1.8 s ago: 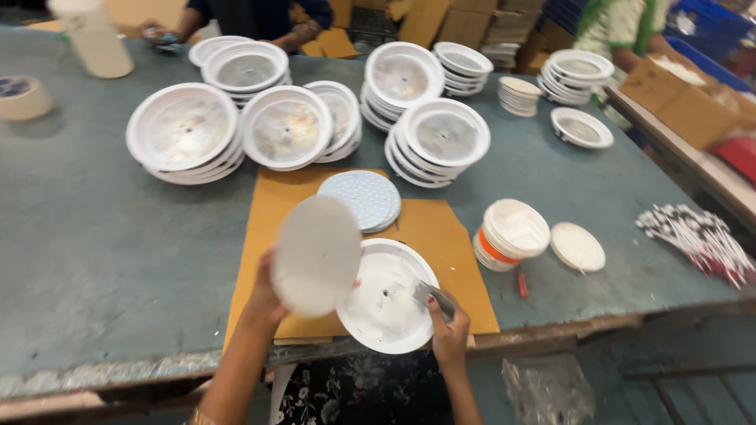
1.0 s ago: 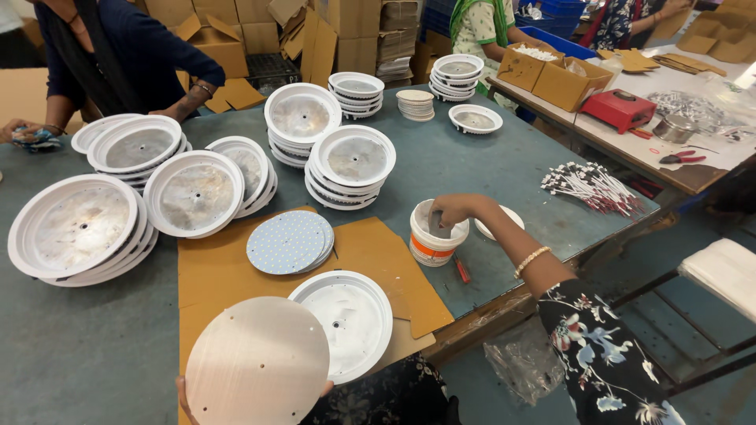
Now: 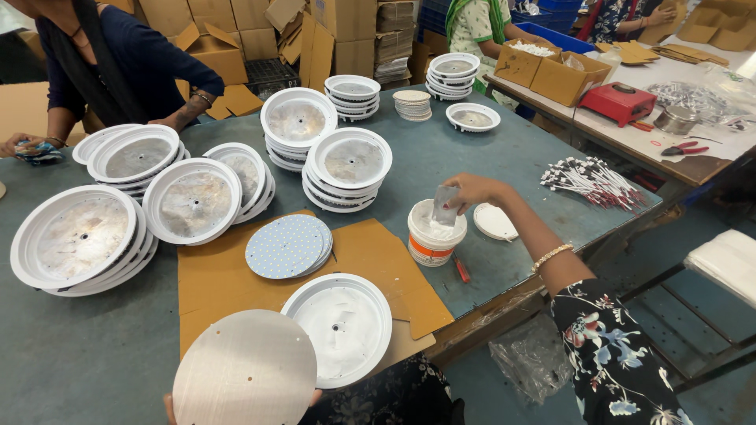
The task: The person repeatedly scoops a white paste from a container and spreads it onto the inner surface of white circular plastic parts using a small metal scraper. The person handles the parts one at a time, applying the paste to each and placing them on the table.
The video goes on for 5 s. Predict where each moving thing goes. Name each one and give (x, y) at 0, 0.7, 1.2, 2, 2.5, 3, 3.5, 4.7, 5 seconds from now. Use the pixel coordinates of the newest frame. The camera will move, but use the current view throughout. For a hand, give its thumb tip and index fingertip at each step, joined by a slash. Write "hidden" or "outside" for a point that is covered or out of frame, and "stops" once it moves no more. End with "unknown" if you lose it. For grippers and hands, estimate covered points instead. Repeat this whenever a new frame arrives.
small metal scraper: (444, 207) (435, 213) (446, 209) (419, 218) (314, 312) (328, 356) (354, 300) (342, 325) (332, 324)
round aluminium-backed LED board: (246, 377) (240, 377) (249, 380) (275, 362) (310, 345) stops
left hand: (170, 394)/(207, 341) (155, 399)/(200, 343) (174, 397)/(227, 338) (206, 374)/(267, 327) (260, 366)/(296, 325) (253, 374)/(296, 335) (285, 380)/(313, 320) (270, 343)/(317, 319) (257, 342)/(303, 315)
right hand: (447, 209)/(437, 199) (435, 217)/(436, 200) (445, 211)/(448, 196) (420, 217)/(426, 206) (324, 336)/(312, 301) (345, 368)/(332, 342) (349, 301)/(349, 306) (355, 329)/(335, 319) (359, 331)/(328, 319)

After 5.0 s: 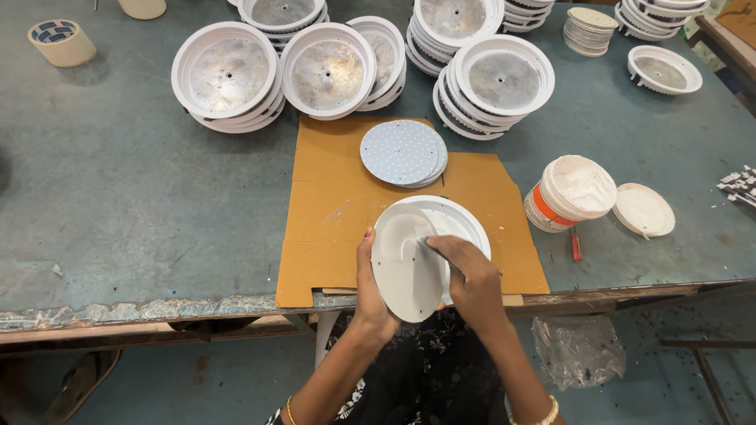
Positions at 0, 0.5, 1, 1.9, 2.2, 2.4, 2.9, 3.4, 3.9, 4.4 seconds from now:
small metal scraper: (435, 247) (449, 264) (440, 292) (428, 284) (419, 236) (401, 265) (411, 235) (443, 255) (428, 288) (424, 261)
round aluminium-backed LED board: (409, 262) (400, 248) (416, 251) (402, 244) (407, 244) (400, 243) (409, 254) (402, 257) (395, 255) (405, 258)
left hand: (364, 234)/(408, 226) (359, 234)/(401, 223) (402, 251)/(415, 217) (377, 247)/(396, 227) (372, 234)/(406, 220) (362, 220)/(401, 211) (369, 228)/(407, 220) (358, 237)/(401, 224) (355, 240)/(394, 225) (370, 240)/(411, 227)
right hand: (457, 263)/(434, 240) (454, 274)/(446, 254) (433, 289)/(433, 284) (422, 285)/(420, 280) (424, 249)/(412, 228) (416, 275)/(397, 253) (425, 243)/(414, 224) (444, 262)/(432, 246) (425, 296)/(417, 280) (420, 269)/(415, 254)

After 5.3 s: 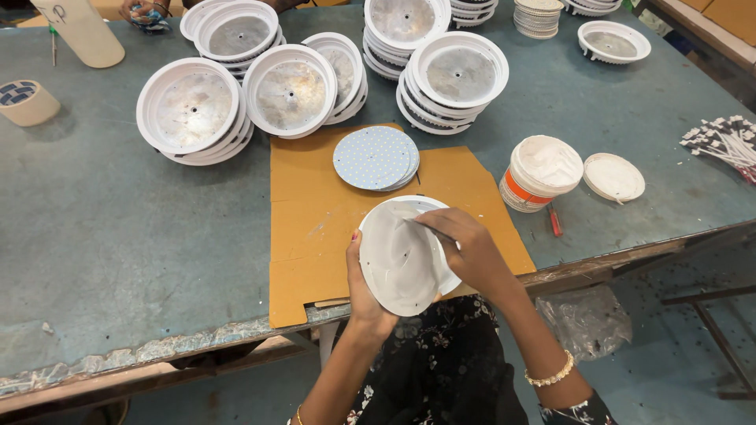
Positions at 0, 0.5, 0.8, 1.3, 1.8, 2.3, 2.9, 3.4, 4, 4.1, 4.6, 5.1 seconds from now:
small metal scraper: (430, 229) (441, 264) (431, 243) (424, 296) (508, 216) (507, 218) (506, 212) (508, 208) (514, 206) (516, 208) (508, 211) (499, 218)
round aluminium-backed LED board: (400, 256) (382, 254) (382, 255) (365, 255) (416, 246) (412, 251) (314, 247) (25, 246) stops
white round lamp housing: (412, 248) (412, 248) (412, 248) (412, 248) (412, 248) (412, 251) (315, 248) (26, 245) stops
left hand: (352, 236)/(396, 222) (329, 242)/(371, 219) (338, 261)/(373, 234) (321, 265)/(352, 235) (436, 289)/(431, 238) (378, 241)/(359, 216) (267, 272)/(258, 255) (10, 287)/outside (335, 347)/(346, 355) (343, 347)/(345, 353) (329, 334)/(326, 338) (279, 389)/(295, 357)
right hand: (438, 233)/(421, 217) (443, 270)/(430, 259) (427, 248)/(435, 245) (422, 302)/(416, 284) (508, 220)/(515, 217) (506, 220)/(506, 216) (506, 215)/(515, 205) (506, 211)/(510, 202) (514, 210)/(526, 197) (515, 214)/(530, 202) (508, 215)/(512, 206) (499, 221)/(498, 214)

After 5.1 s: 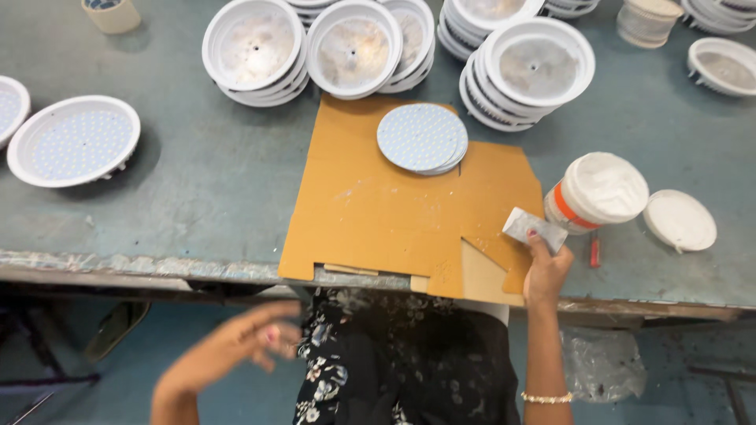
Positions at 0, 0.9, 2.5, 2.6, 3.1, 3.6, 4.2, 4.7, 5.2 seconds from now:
small metal scraper: (534, 230) (534, 230) (528, 233) (531, 232) (451, 232) (413, 235) stops
white round lamp housing: (253, 44) (251, 44) (391, 223) stops
left hand: (274, 335)/(296, 310) (236, 73)/(207, 54) (293, 327)/(284, 331) (285, 337)/(275, 341) (308, 340)/(303, 356) (271, 124)/(282, 115) (279, 129)/(291, 118) (295, 138)/(303, 128) (304, 185)/(310, 180)
right hand: (533, 233)/(535, 227) (522, 234)/(520, 232) (517, 238)/(516, 235) (524, 239)/(526, 235) (464, 232)/(460, 228) (457, 243)/(472, 245) (313, 278)/(309, 271) (292, 275)/(293, 266) (284, 293)/(303, 246)

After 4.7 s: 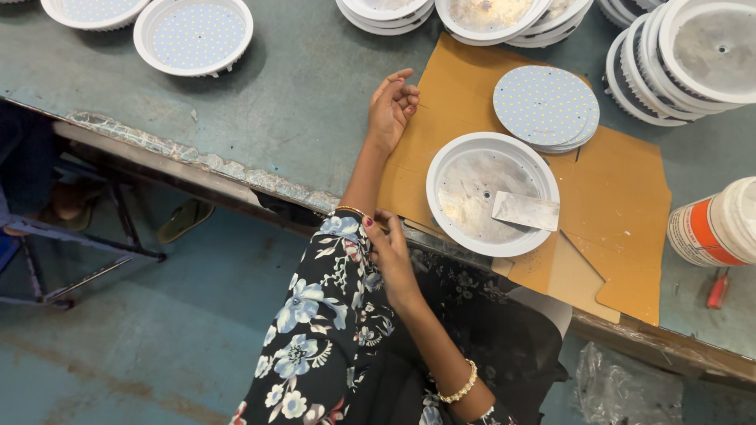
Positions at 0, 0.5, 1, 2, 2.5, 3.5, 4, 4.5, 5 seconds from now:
small metal scraper: (526, 211) (526, 211) (519, 213) (555, 207) (520, 203) (489, 199) (498, 184) (479, 205) (487, 226)
white round lamp housing: (491, 195) (491, 195) (490, 196) (503, 209) stops
left hand: (400, 76)/(410, 67) (401, 129)/(407, 125) (453, 136)/(463, 142) (464, 184)/(475, 164) (455, 178)/(469, 168) (458, 174)/(472, 163) stops
right hand: (370, 221)/(368, 211) (363, 237)/(387, 194) (535, 216)/(561, 223) (557, 224)/(559, 208) (521, 250)/(508, 220) (483, 218)/(485, 199) (491, 199)/(499, 178) (481, 228)/(474, 199) (493, 248)/(478, 224)

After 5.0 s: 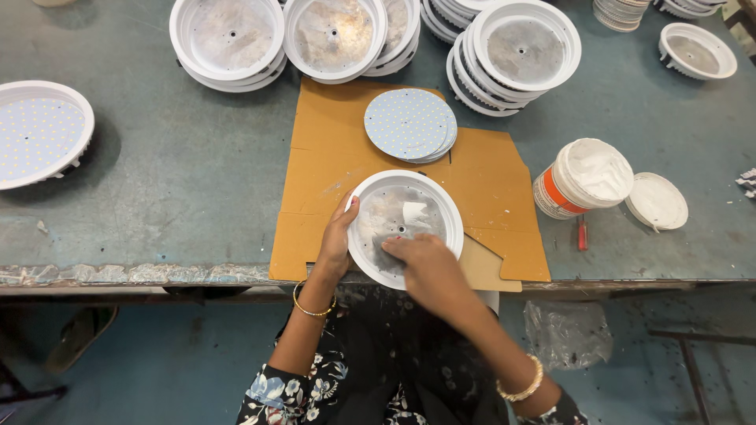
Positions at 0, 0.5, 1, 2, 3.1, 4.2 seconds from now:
small metal scraper: (389, 248) (376, 211) (439, 212) (575, 170) (575, 170) (637, 121)
right hand: (406, 260)/(387, 243) (380, 215)/(381, 199) (444, 214)/(447, 201) (587, 174)/(571, 160) (593, 172)/(567, 163) (660, 130)/(644, 109)

